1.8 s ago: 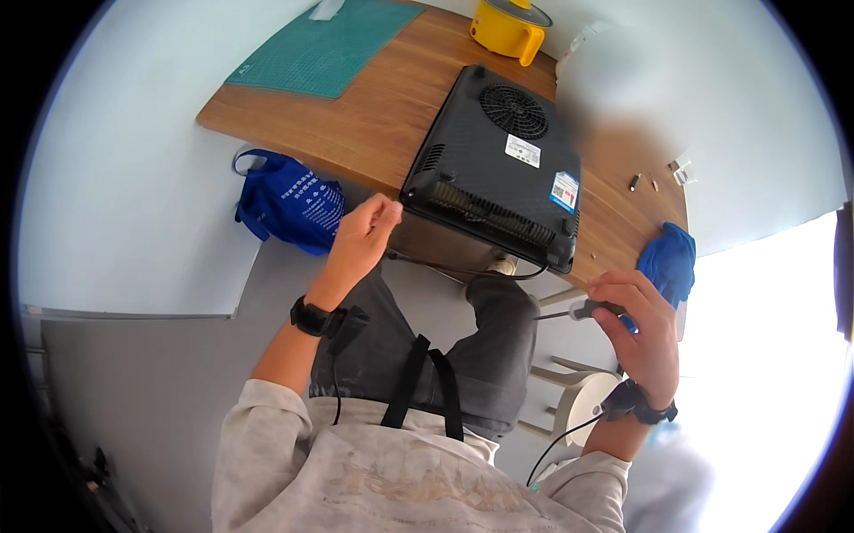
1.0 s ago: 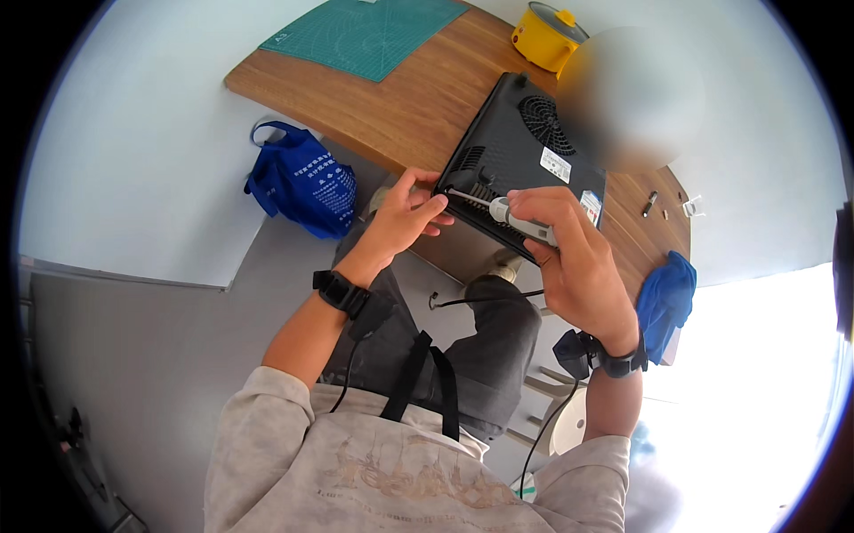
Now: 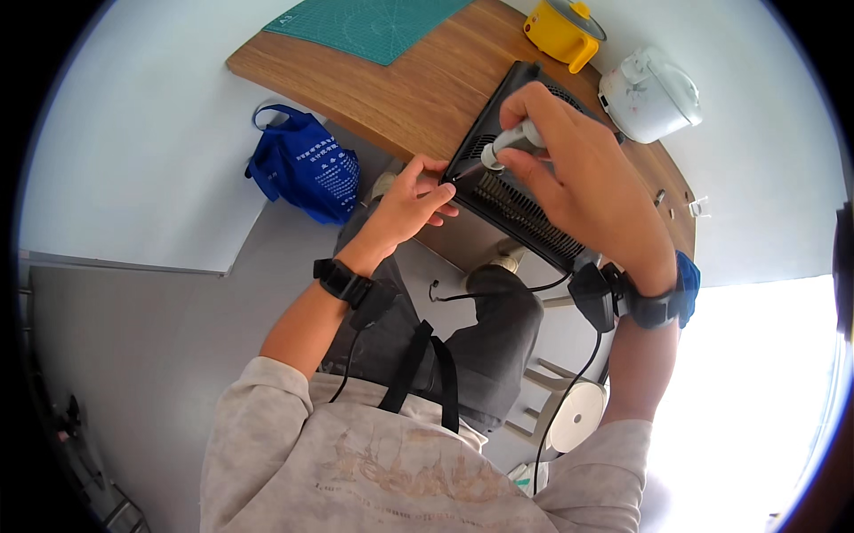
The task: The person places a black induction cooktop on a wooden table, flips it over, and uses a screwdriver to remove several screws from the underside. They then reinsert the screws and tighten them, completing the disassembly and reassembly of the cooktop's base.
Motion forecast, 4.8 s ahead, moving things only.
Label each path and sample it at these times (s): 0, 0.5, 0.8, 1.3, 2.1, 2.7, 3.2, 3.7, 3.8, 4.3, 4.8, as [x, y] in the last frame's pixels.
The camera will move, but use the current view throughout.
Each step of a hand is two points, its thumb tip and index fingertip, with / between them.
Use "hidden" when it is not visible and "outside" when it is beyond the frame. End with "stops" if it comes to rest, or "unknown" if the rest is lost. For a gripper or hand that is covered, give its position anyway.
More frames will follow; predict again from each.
black induction cooktop: [520, 173] [516, 184] [525, 179] [527, 173] [522, 185] [520, 186] [520, 176] [539, 166] stops
gray-handled screwdriver: [496, 153] [477, 134] [486, 133] [498, 137] [488, 143] [493, 143] [496, 156] [613, 235] [633, 275] hidden hidden
left hand: [454, 186]/[448, 172] [454, 187]/[447, 174] [454, 187]/[447, 173] [452, 186]/[445, 173] [451, 185]/[445, 172] [452, 186]/[445, 173] [452, 185]/[446, 172] [453, 184]/[449, 170] [451, 186]/[446, 169] [446, 196]/[453, 149] [440, 192]/[451, 147]
right hand: [510, 155]/[517, 128] [481, 122]/[483, 96] [473, 113]/[523, 104] [507, 104]/[519, 89] [484, 118]/[525, 106] [517, 129]/[515, 105] [520, 162]/[510, 128] [651, 248]/[668, 231] [675, 285]/[685, 272] [577, 281]/[600, 251] [566, 283]/[598, 249]

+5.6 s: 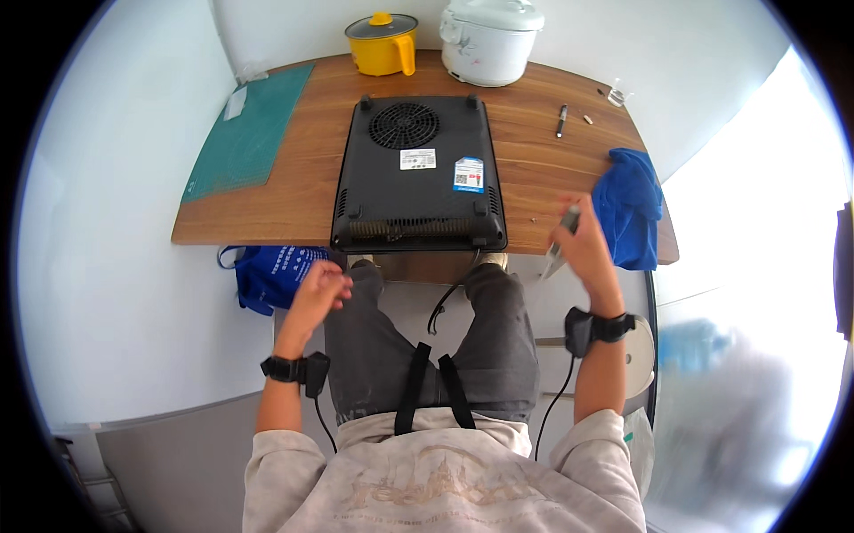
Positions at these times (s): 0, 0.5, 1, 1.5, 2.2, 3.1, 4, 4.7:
gray-handled screwdriver: [562, 240] [562, 181] [552, 176] [553, 197] stops
black power cord: [447, 294] [444, 302] [449, 315] [434, 303] [319, 293] [209, 212] [325, 128] [351, 123]
left hand: [343, 279]/[343, 272] [436, 332]/[440, 322] [437, 359]/[438, 361] [438, 288]/[448, 309] [356, 208]/[369, 193] [218, 250]/[245, 276] [326, 130]/[325, 121] [365, 140]/[352, 138]
right hand: [550, 228]/[559, 196] [549, 182]/[554, 156] [546, 182]/[554, 159] [435, 385]/[424, 348] [428, 368]/[424, 360] [382, 200]/[382, 178] [466, 94]/[467, 83] [495, 114]/[498, 113]

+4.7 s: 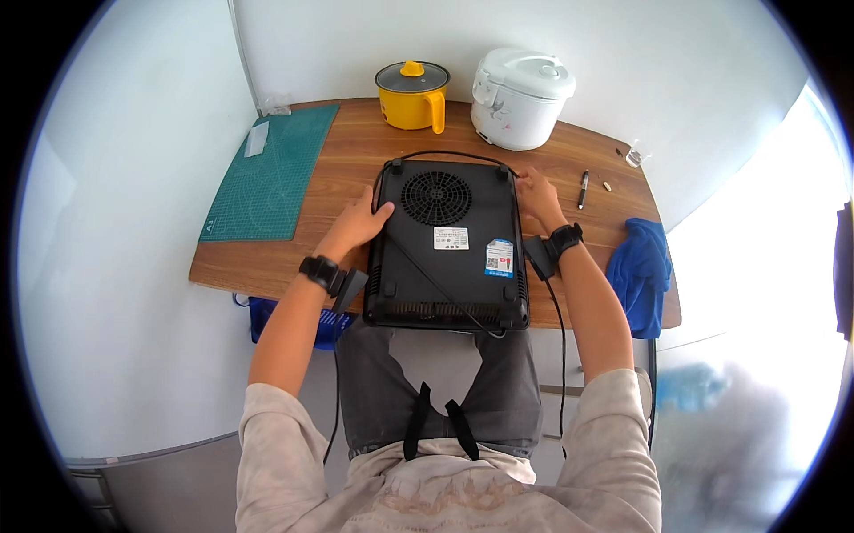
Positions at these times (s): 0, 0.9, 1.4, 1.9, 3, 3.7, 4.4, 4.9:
black induction cooktop: [446, 243] [427, 236] [326, 209] [284, 201] [270, 190] [279, 185] stops
black power cord: [378, 184] [374, 163] [278, 169] [245, 175] [234, 164] [239, 157] [284, 119] [284, 119]
left hand: [391, 204]/[376, 196] [382, 225]/[360, 213] [285, 203]/[283, 201] [247, 199]/[249, 200] [235, 238]/[232, 238] [261, 243]/[243, 230] [315, 302]/[304, 281] [374, 335]/[369, 314]
right hand: [516, 179]/[519, 176] [482, 198]/[501, 193] [381, 166]/[404, 158] [337, 160]/[363, 153] [328, 213]/[327, 208] [321, 211]/[323, 191] [512, 344]/[506, 330] [554, 433]/[552, 432]

